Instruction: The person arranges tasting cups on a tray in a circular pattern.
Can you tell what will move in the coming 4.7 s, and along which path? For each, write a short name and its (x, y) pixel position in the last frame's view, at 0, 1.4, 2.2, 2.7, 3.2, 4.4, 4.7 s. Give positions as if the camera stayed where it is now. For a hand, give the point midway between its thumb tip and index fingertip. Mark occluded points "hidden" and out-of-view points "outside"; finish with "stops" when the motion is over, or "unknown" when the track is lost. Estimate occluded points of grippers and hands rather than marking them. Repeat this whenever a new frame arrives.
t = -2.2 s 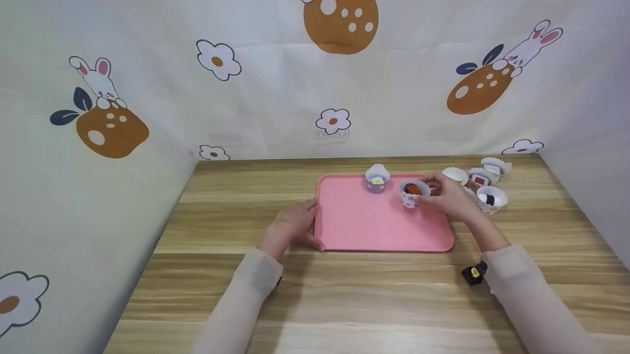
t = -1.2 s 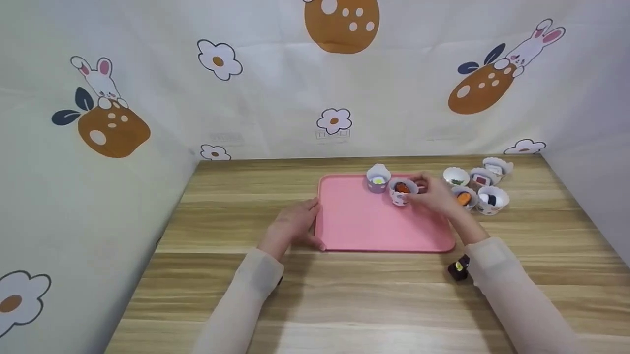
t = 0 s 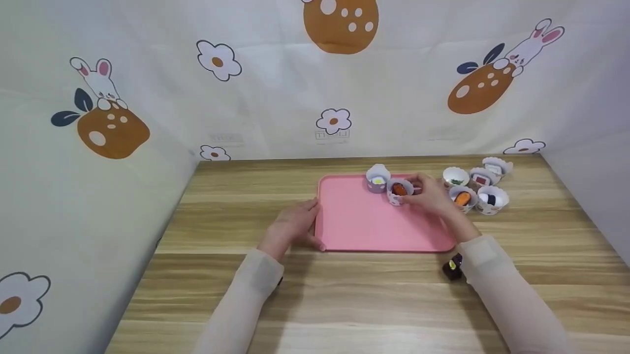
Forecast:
right hand: (398, 192) (410, 189) (432, 187) (449, 186) (464, 188) (492, 181) (500, 180)

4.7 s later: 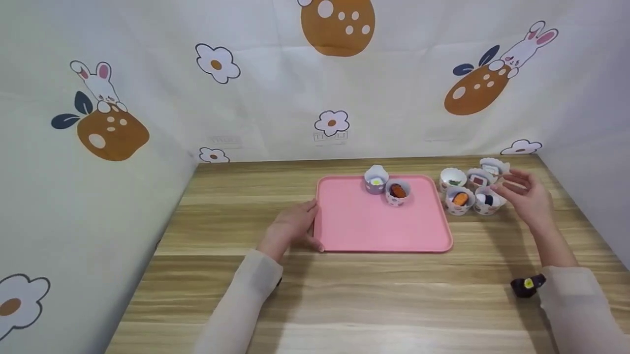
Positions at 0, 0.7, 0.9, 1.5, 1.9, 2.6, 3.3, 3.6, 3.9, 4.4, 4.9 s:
right hand: (497, 180) (496, 188) (494, 190) (489, 193) (486, 195) (484, 198) (485, 199) (486, 200) (488, 199) stops

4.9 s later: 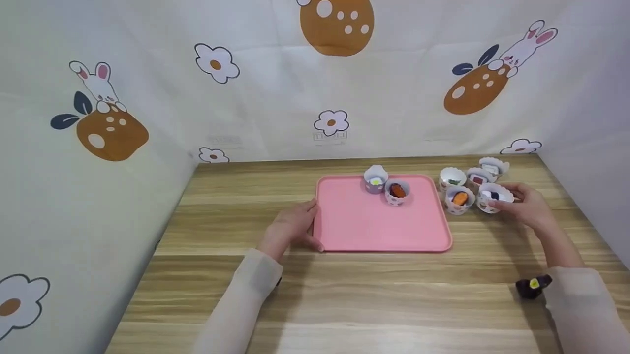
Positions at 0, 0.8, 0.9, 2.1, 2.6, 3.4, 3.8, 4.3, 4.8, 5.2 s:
paper cup with black-banded white sushi: (494, 199) (494, 196) (494, 196) (490, 195) (484, 197) (466, 198) (456, 201) (443, 203) (430, 205) (423, 206)
right hand: (490, 196) (491, 193) (490, 193) (486, 193) (482, 195) (464, 193) (454, 198) (439, 201) (427, 203) (420, 204)

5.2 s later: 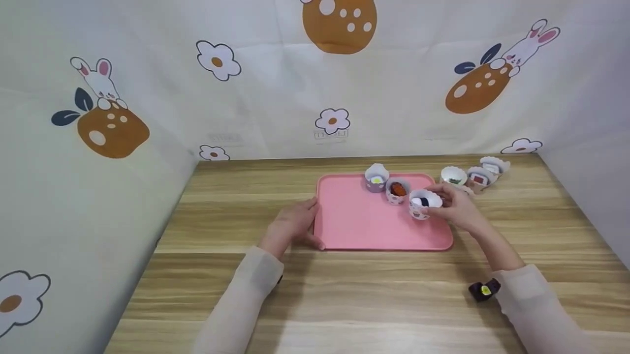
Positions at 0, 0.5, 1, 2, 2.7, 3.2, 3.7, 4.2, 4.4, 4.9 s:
paper cup with black-banded white sushi: (424, 205) (418, 206) (413, 209) stops
right hand: (421, 203) (414, 205) (409, 208) (405, 210) (404, 210) (410, 208) (421, 203) (433, 195) (438, 193) (452, 186)

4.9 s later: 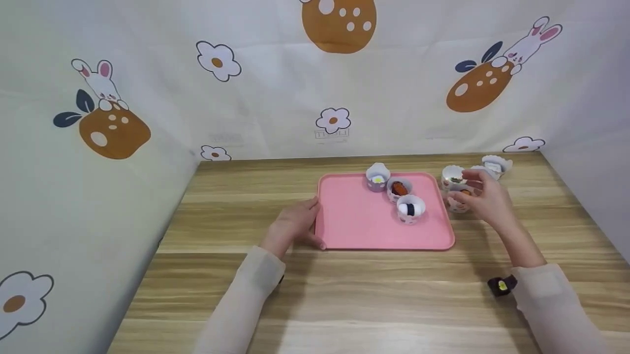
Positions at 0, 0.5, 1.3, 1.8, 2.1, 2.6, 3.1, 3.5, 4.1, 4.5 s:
right hand: (453, 185) (460, 185) (459, 190) (457, 193) stops

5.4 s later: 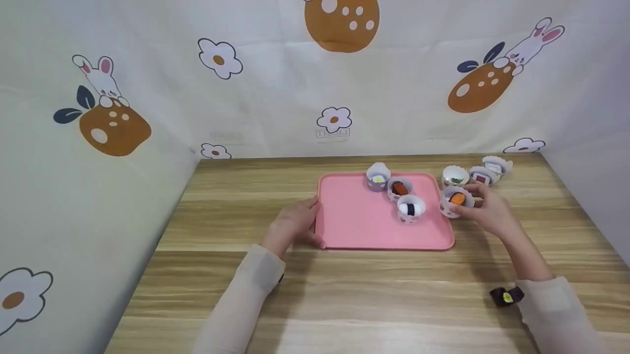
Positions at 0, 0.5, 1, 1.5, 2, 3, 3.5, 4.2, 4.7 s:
paper cup with orange sushi: (457, 203) (452, 203) (447, 206) (439, 210) (429, 214) (407, 222) (402, 225) (399, 228) (397, 229)
right hand: (453, 200) (449, 201) (444, 204) (435, 208) (425, 212) (403, 222) (398, 225) (394, 229) (391, 229)

